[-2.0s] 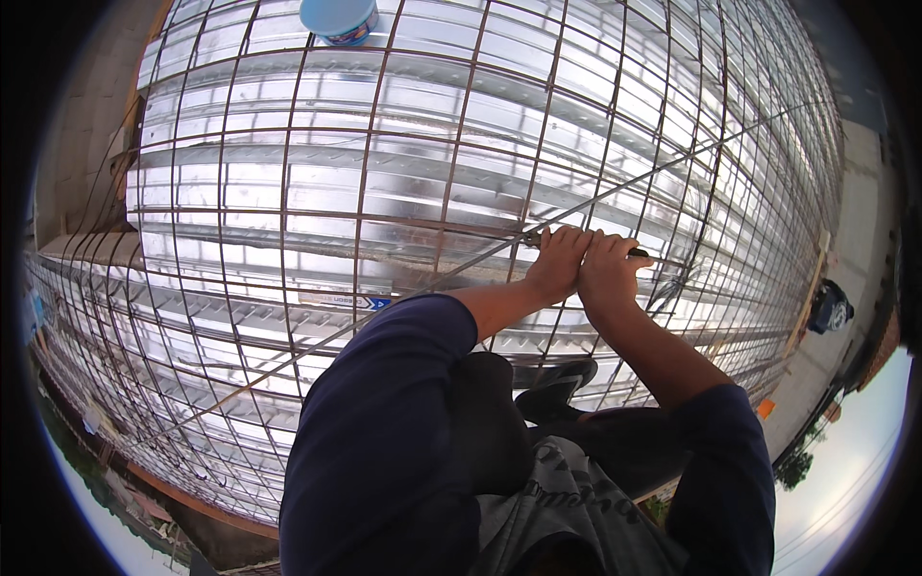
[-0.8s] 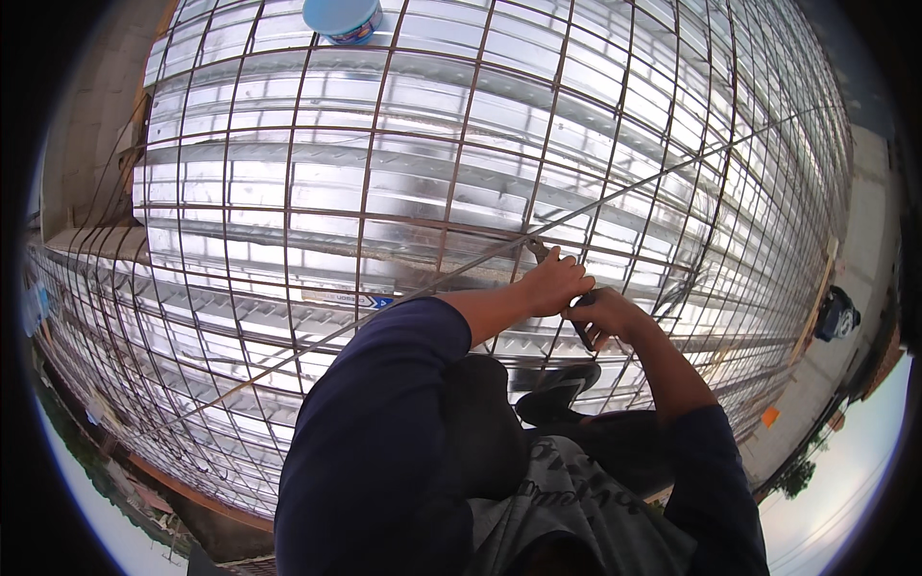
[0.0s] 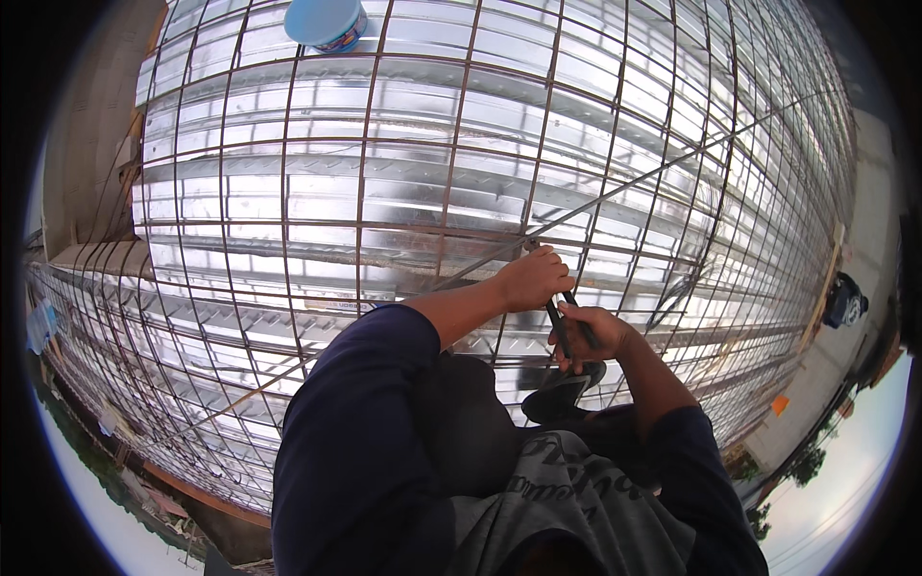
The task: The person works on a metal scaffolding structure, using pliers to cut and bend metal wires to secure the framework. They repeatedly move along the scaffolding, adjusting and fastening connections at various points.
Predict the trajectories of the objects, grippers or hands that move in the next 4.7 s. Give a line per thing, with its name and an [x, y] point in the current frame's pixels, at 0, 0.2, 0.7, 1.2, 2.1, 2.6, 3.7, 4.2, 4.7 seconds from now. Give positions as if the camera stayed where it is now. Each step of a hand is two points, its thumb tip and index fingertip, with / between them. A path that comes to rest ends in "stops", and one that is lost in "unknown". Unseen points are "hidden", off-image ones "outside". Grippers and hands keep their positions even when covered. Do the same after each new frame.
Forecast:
long black-handled pliers: [556, 302] [564, 312] [482, 292] [434, 289] [337, 533] outside outside outside outside
bundle of thin tie wires: [683, 285] [683, 285] [683, 285] [672, 276] [676, 497] [762, 474] [789, 433] [785, 447] outside
single piece of tie wire: hidden hidden [549, 257] [487, 211] hidden hidden hidden hidden hidden
left hand: [553, 293]/[560, 289] [544, 312]/[544, 314] [484, 314]/[475, 308] [441, 312]/[434, 310] [349, 559]/[331, 554] outside outside outside outside
right hand: [564, 311]/[549, 338] [587, 336]/[580, 333] [689, 297]/[695, 309] [652, 286]/[655, 299] [641, 546]/[638, 552] [718, 522]/[715, 527] [784, 459]/[788, 456] [767, 476]/[772, 477] outside

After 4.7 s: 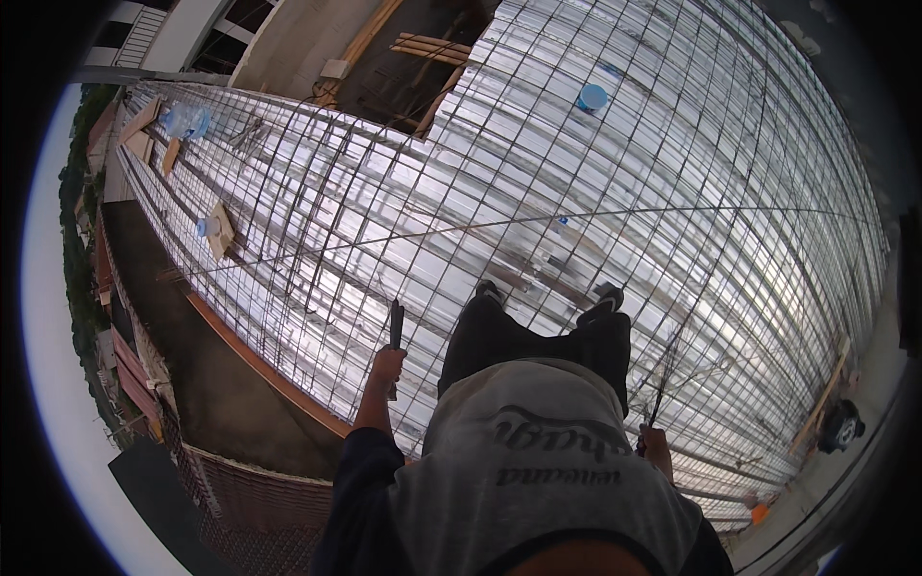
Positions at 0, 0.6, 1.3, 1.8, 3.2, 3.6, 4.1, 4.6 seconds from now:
long black-handled pliers: [395, 346] [397, 358] [395, 326] [402, 281] [495, 221] [522, 238] [510, 230] [576, 262]
bundle of thin tie wires: [663, 386] [642, 353] [633, 381] [555, 372] [622, 319] [607, 301] stops
left hand: [408, 355]/[403, 356] [406, 367]/[402, 370] [403, 340]/[398, 343] [394, 296]/[390, 290] [497, 220]/[492, 226] [524, 230]/[515, 234] [540, 195]/[534, 195] [552, 193]/[551, 197]
right hand: [644, 424]/[644, 433] [626, 400]/[627, 409] [605, 426]/[604, 436] [503, 409]/[503, 414] [599, 327]/[608, 336] [548, 258]/[558, 242] [526, 239]/[528, 238] [572, 269]/[572, 274]

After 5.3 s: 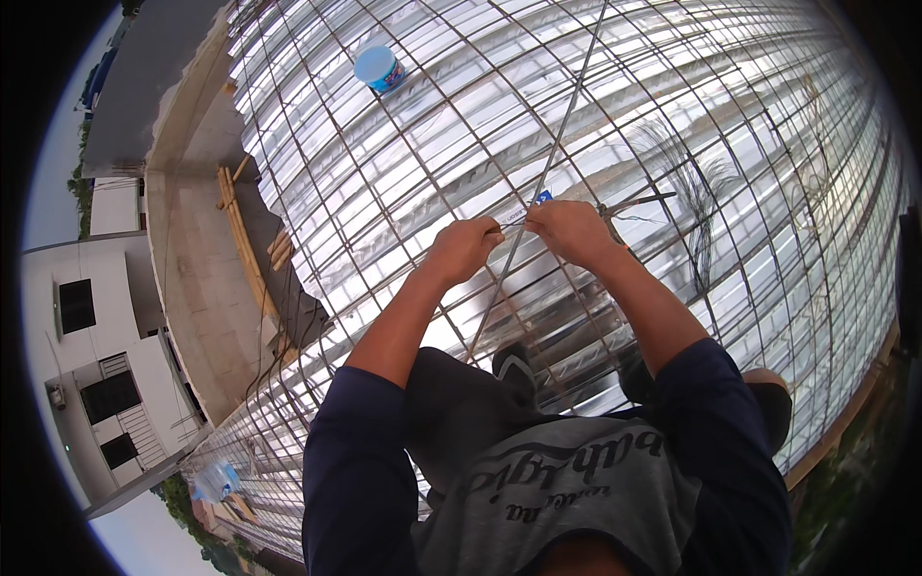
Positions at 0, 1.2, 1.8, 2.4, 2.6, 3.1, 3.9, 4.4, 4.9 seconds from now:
single piece of tie wire: [513, 225] [545, 219] [525, 225] [522, 225] [520, 227] [526, 225] [524, 225] [530, 224] [534, 229]
left hand: [494, 234]/[493, 234] [521, 225]/[515, 230] [520, 232]/[519, 231] [523, 232]/[517, 220] [521, 235]/[517, 222] [520, 224]/[519, 225] [525, 242]/[523, 224] [522, 223]/[522, 225] [526, 219]/[526, 226]
right hand: [532, 227]/[539, 226] [586, 233]/[581, 233] [547, 228]/[535, 225] [540, 225]/[531, 227] [532, 220]/[533, 228] [537, 223]/[539, 224] [520, 220]/[533, 233] [535, 219]/[537, 231] [539, 236]/[546, 239]

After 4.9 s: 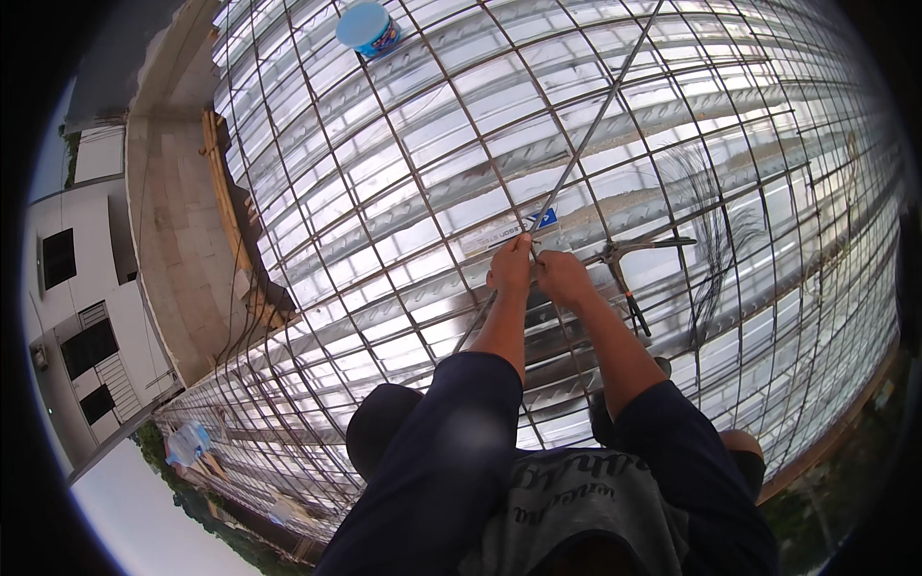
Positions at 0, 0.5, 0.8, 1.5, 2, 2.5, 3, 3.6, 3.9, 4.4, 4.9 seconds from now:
long black-handled pliers: [625, 261] [625, 261] [625, 261] [623, 273] [657, 241] [614, 249] [593, 237] [586, 230] [581, 230] [568, 281] [590, 262]
single piece of tie wire: [532, 248] [535, 237] [530, 254] [530, 242] [541, 245] [541, 245] [553, 242] [541, 248] [538, 248] [528, 241] hidden
left hand: [525, 236]/[524, 239] [524, 235]/[524, 239] [524, 237]/[523, 240] [515, 227]/[514, 219] [673, 223]/[662, 224] [592, 228]/[595, 227] [567, 248]/[576, 247] [567, 251]/[575, 250] [563, 254]/[570, 251] [552, 245]/[566, 246] [572, 241]/[577, 241]
right hand: [537, 264]/[544, 265] [549, 233]/[555, 235] [536, 256]/[533, 270] [641, 273]/[646, 263] [670, 235]/[678, 231] [622, 291]/[626, 277] [618, 259]/[606, 237] [594, 245]/[586, 218] [579, 245]/[586, 233] [573, 306]/[573, 304] [624, 307]/[652, 253]

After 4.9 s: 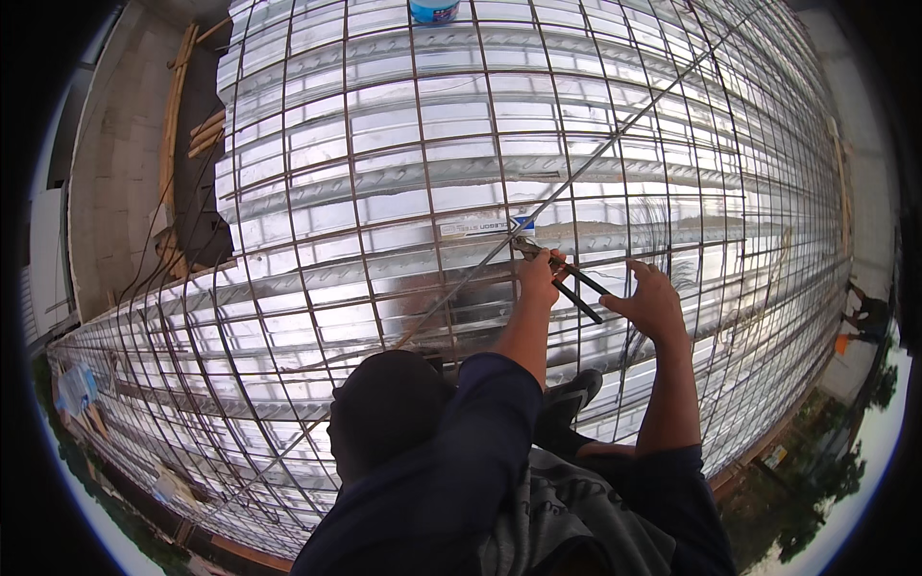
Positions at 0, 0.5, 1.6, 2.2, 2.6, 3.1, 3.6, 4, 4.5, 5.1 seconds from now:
long black-handled pliers: [559, 272] [544, 289] [571, 221] [559, 274] [563, 272] [569, 256] [563, 252] [570, 232] [539, 287] [541, 286]
left hand: [547, 249]/[550, 251] [536, 238]/[540, 248] [526, 240]/[530, 252] [541, 247]/[548, 259] [544, 246]/[550, 252] [538, 248]/[544, 252] [531, 256]/[534, 254] [546, 252]/[551, 256] [538, 250]/[541, 259] [536, 254]/[540, 257]
right hand: [598, 311]/[625, 273] [545, 299]/[534, 307] [595, 224]/[587, 213] [558, 296]/[564, 293] [554, 291]/[569, 282] [578, 278]/[577, 264] [573, 272]/[573, 259] [591, 244]/[588, 234] [536, 304]/[530, 302] [544, 303]/[538, 306]

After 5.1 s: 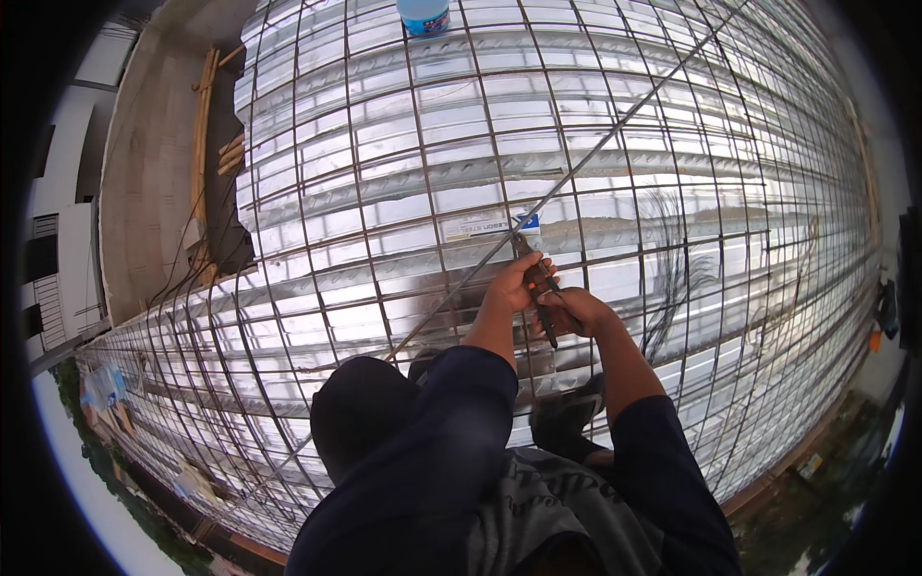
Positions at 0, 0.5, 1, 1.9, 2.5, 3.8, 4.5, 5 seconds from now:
long black-handled pliers: [540, 285] [554, 276] [531, 285] [554, 271] [551, 285] [547, 288] [537, 301] [537, 264]
left hand: [535, 253]/[540, 257] [547, 244]/[550, 250] [540, 261]/[540, 268] [542, 241]/[551, 258] [544, 248]/[547, 256] [534, 245]/[544, 262] [547, 265]/[538, 272] [549, 229]/[542, 230]
right hand: [542, 301]/[539, 306] [563, 300]/[576, 285] [531, 309]/[542, 309] [567, 309]/[575, 304] [556, 310]/[563, 307] [550, 318]/[547, 319] [541, 314]/[530, 321] [637, 302]/[657, 304]

